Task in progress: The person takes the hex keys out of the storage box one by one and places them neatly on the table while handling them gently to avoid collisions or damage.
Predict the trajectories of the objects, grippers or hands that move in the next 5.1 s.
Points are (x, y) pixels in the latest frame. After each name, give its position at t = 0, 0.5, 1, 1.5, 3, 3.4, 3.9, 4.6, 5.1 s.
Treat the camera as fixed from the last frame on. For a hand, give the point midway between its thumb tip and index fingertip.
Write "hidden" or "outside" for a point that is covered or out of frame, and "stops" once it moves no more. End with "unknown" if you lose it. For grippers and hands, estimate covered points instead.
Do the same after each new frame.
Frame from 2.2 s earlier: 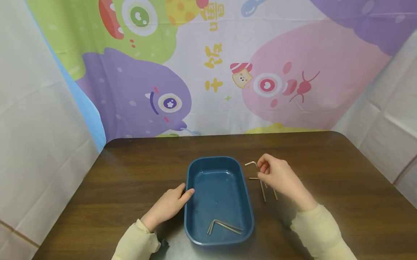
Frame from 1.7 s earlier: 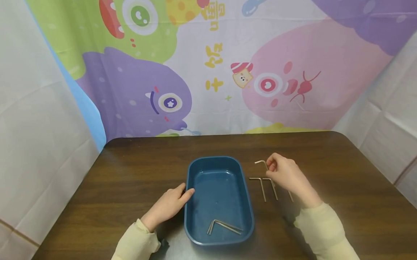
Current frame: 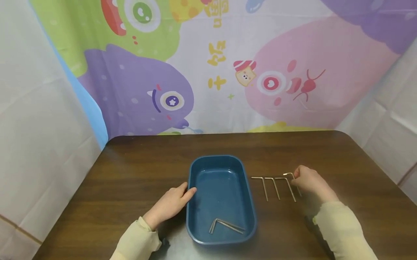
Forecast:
metal L-shaped hex key: (295, 180) (299, 183) (300, 183) (300, 183) hidden hidden (301, 186) stops
right hand: (288, 178) (292, 180) (294, 182) (295, 182) (271, 167) (262, 169) (247, 176) (227, 193) (220, 205)

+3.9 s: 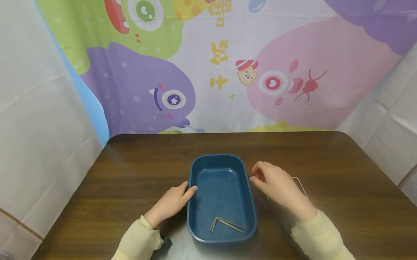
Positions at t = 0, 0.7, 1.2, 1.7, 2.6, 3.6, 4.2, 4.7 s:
metal L-shaped hex key: (226, 221) (226, 221) (226, 221) (226, 221) (223, 219) (221, 217) (221, 211) (221, 209)
right hand: (248, 175) (228, 191) (221, 203) (219, 211) (223, 215) (223, 211) (223, 208) (222, 205)

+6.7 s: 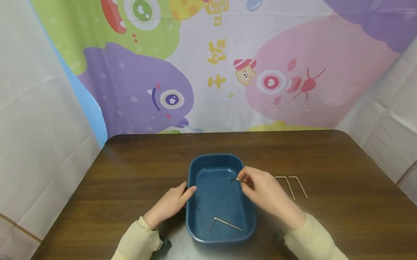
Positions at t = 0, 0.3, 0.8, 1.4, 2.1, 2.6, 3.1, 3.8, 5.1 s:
metal L-shaped hex key: (240, 181) (249, 177) (265, 171) (282, 166) (295, 164) (305, 167) (312, 174) (313, 183) (313, 186)
right hand: (238, 179) (243, 176) (260, 170) (278, 166) (290, 164) (299, 166) (305, 173) (303, 176) (302, 177)

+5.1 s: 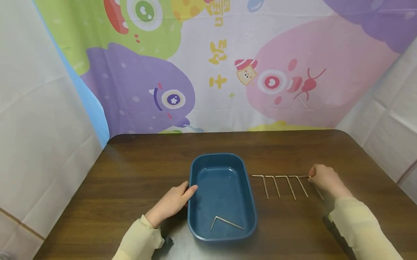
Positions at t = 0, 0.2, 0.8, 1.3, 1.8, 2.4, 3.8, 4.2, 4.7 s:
right hand: (303, 176) (303, 176) (303, 176) (301, 174) (281, 170) (260, 177) (224, 202) (219, 211) (223, 214)

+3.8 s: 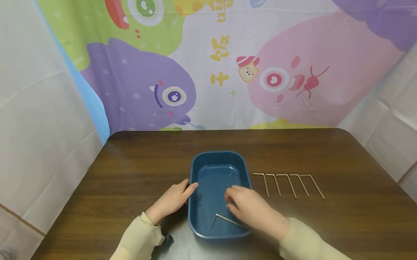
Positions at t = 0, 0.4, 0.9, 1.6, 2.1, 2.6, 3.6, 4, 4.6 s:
metal L-shaped hex key: (223, 217) (223, 217) (223, 217) (223, 216) (224, 216) (225, 217) (224, 212) (223, 211) (221, 206)
right hand: (225, 200) (220, 209) (224, 213) (225, 209) (227, 211) (227, 210) (225, 206) (222, 206) (218, 203)

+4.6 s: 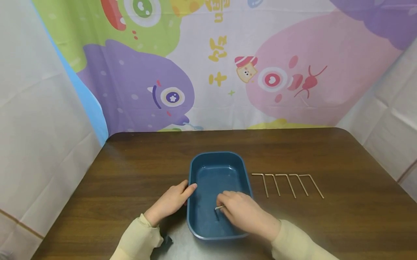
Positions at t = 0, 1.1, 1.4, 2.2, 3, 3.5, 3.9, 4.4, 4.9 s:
metal L-shaped hex key: (220, 207) (227, 191) (232, 186) (246, 179) (264, 167) (280, 157) (288, 156) (293, 155) (299, 156)
right hand: (217, 204) (224, 189) (227, 185) (240, 179) (258, 167) (273, 158) (282, 155) (287, 155) (292, 154)

